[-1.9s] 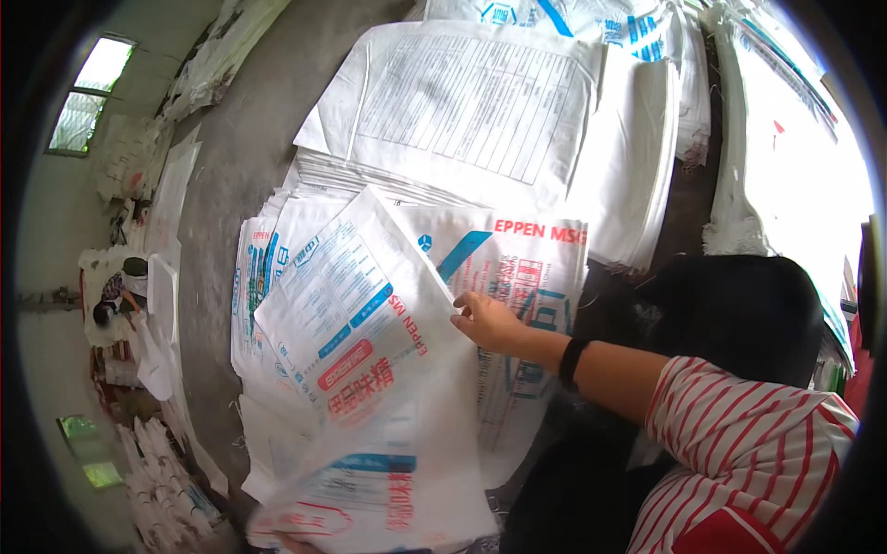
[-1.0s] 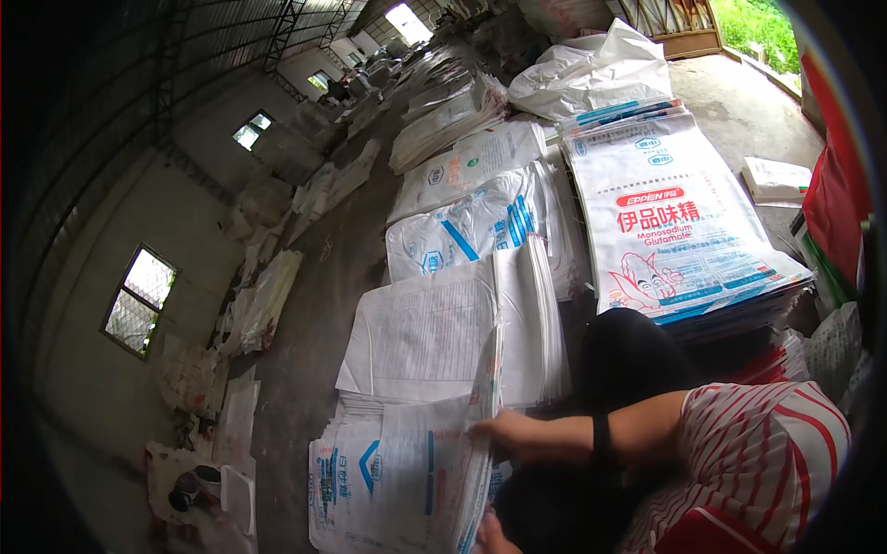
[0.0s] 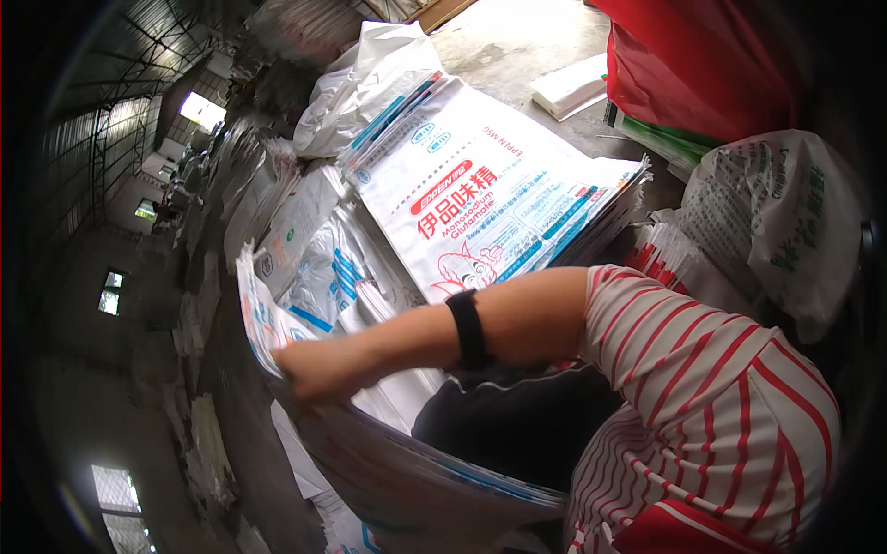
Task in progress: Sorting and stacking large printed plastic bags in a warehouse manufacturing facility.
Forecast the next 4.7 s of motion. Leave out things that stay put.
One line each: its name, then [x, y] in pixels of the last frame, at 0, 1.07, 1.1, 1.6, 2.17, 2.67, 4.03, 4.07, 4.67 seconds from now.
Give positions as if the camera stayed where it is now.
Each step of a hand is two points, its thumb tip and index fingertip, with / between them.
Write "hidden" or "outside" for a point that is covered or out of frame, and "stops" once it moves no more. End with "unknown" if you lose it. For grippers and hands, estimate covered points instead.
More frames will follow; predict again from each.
bundle of white MSG bags with red corn mascot: [381, 450] [490, 203] [488, 198] [472, 207] [472, 193] [474, 207] [492, 199] [489, 199] [484, 198]
left hand: [365, 497]/[353, 484] [421, 274]/[416, 267] [415, 269]/[410, 261] [418, 281]/[420, 280] [398, 234]/[397, 234] [415, 274]/[417, 278] [413, 325]/[422, 330] [411, 326]/[423, 332] [420, 325]/[443, 330]
right hand: [300, 402]/[285, 386] [615, 183]/[616, 181] [607, 176]/[607, 174] [596, 231]/[600, 231] [608, 244]/[614, 234] [612, 223]/[612, 231] [620, 188]/[634, 199] [627, 177]/[640, 187] [623, 167]/[628, 174]

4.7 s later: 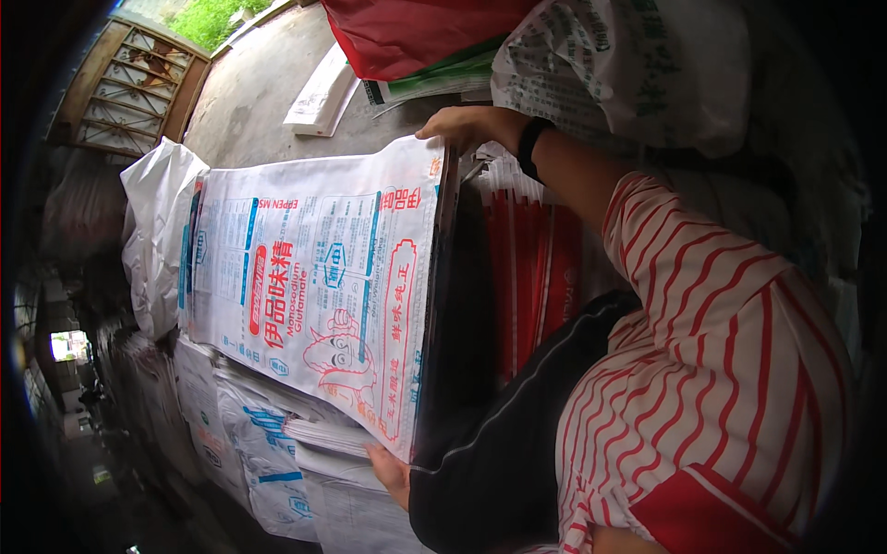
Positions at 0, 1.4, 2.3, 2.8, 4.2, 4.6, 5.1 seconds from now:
bundle of white MSG bags with red corn mascot: [312, 284] [300, 300] [286, 335] [296, 304] [293, 310] [295, 301] [298, 313]
left hand: [363, 436]/[385, 419] [354, 443]/[381, 409] [366, 441]/[378, 413] [377, 432]/[386, 413] [394, 416]/[399, 407] [400, 414]/[404, 407] [379, 421]/[387, 408]
right hand: [420, 139]/[431, 140] [419, 321]/[358, 330] [414, 322]/[387, 323] [402, 328]/[388, 330] [397, 336]/[375, 313] [391, 275]/[390, 248] [398, 158]/[425, 144]

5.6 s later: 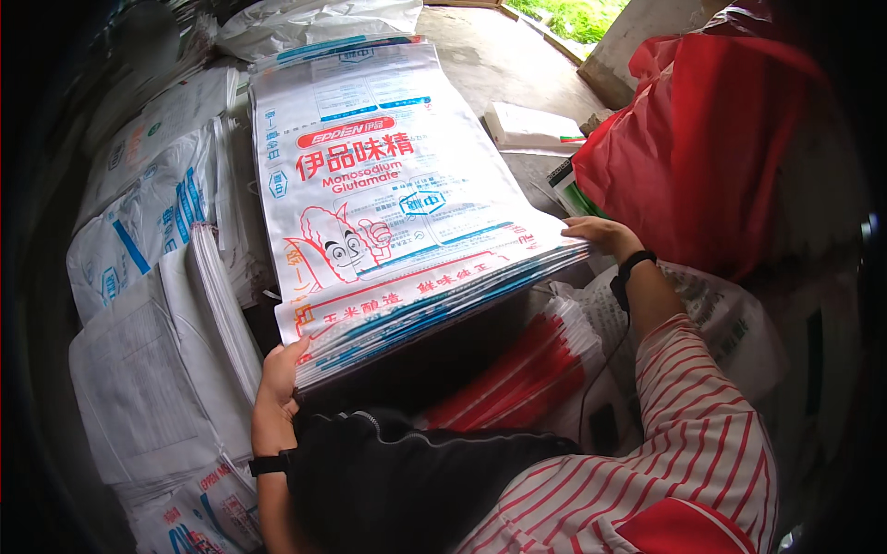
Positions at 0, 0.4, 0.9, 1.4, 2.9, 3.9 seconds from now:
bundle of white MSG bags with red corn mascot: [371, 180] [372, 188] [375, 186] [351, 197] [366, 196] [374, 191]
left hand: [302, 337]/[315, 335] [299, 340]/[310, 334] [301, 346]/[308, 343] [299, 348]/[315, 345] [285, 340]/[315, 332] [312, 357]/[310, 351]
right hand: [568, 238]/[559, 235] [569, 253]/[559, 240] [561, 241]/[556, 238] [402, 318]/[380, 295] [413, 341]/[401, 329] [436, 318]/[430, 309]

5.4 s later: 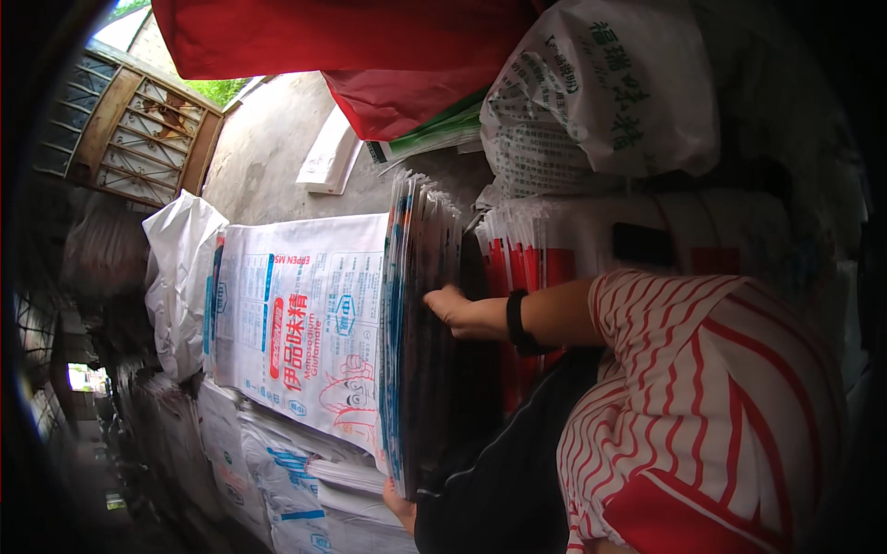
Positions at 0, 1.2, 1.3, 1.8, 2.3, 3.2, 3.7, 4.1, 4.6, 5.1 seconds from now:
bundle of white MSG bags with red corn mascot: [316, 325] [368, 452] stops
left hand: [395, 468]/[403, 459] outside outside outside outside outside [510, 548]/[494, 551] [512, 545]/[505, 549] outside [546, 549]/[531, 550]
right hand: [423, 302]/[429, 303] [457, 432]/[449, 429] [454, 441]/[445, 439] [450, 548]/[456, 540] outside [499, 537]/[498, 532] [489, 540]/[490, 536] [496, 544]/[498, 544] [498, 542]/[500, 542] [504, 542]/[503, 538]

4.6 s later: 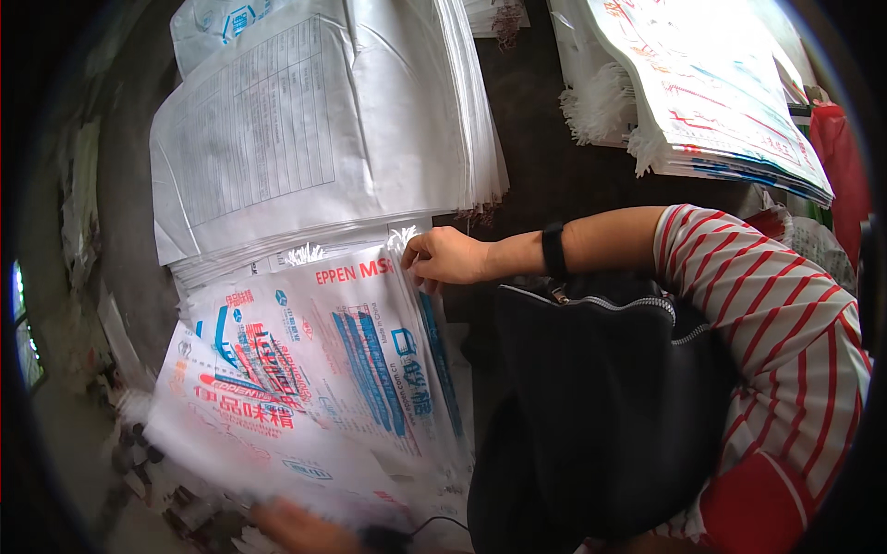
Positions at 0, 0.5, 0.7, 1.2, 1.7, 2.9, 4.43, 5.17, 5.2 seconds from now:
bundle of white sugar bags with blue chevrons: [284, 409] [313, 367] [316, 368] [316, 369] [260, 438] [282, 518] [341, 347] [362, 358] [362, 359]
left hand: [281, 496]/[271, 485] [412, 340]/[402, 320] [413, 338]/[400, 320] [412, 326]/[394, 324] [277, 499]/[272, 503] outside [437, 431]/[436, 426] [452, 391]/[457, 377] [444, 392]/[450, 374]
right hand: [418, 268]/[410, 269] [419, 276]/[417, 270] [422, 278]/[419, 269] [423, 314]/[401, 306] [424, 281]/[417, 274] [427, 283]/[423, 283] [382, 166]/[383, 177] [374, 15]/[385, 25] outside/[391, 7]

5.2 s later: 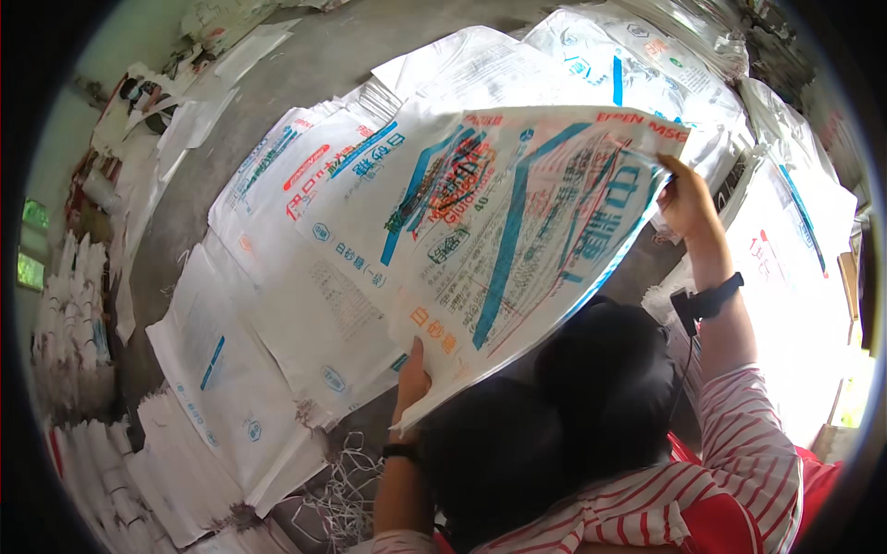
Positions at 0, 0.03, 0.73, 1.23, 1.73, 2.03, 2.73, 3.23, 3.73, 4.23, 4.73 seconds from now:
bundle of white sugar bags with blue chevrons: [471, 235] [475, 234] [516, 224] [678, 144] [758, 320] [755, 325] [753, 323] [757, 328] [757, 330] [763, 303] [763, 303]
left hand: [421, 348]/[428, 349] [419, 340]/[430, 340] [421, 276]/[431, 278] [559, 126]/[562, 132] [707, 257]/[706, 256] [689, 259]/[688, 259] [690, 256]/[687, 257] [688, 245]/[676, 234] [708, 273]/[685, 288] [449, 93]/[435, 89] [426, 334]/[416, 321]
right hand: [658, 155]/[656, 162] [666, 154]/[664, 160] [693, 211]/[679, 213] [845, 185]/[838, 180] [763, 459]/[764, 452] [748, 468]/[751, 460] [748, 457]/[739, 451] [742, 467]/[733, 480] [739, 461]/[736, 458] [780, 372]/[787, 361] [688, 382]/[681, 357]

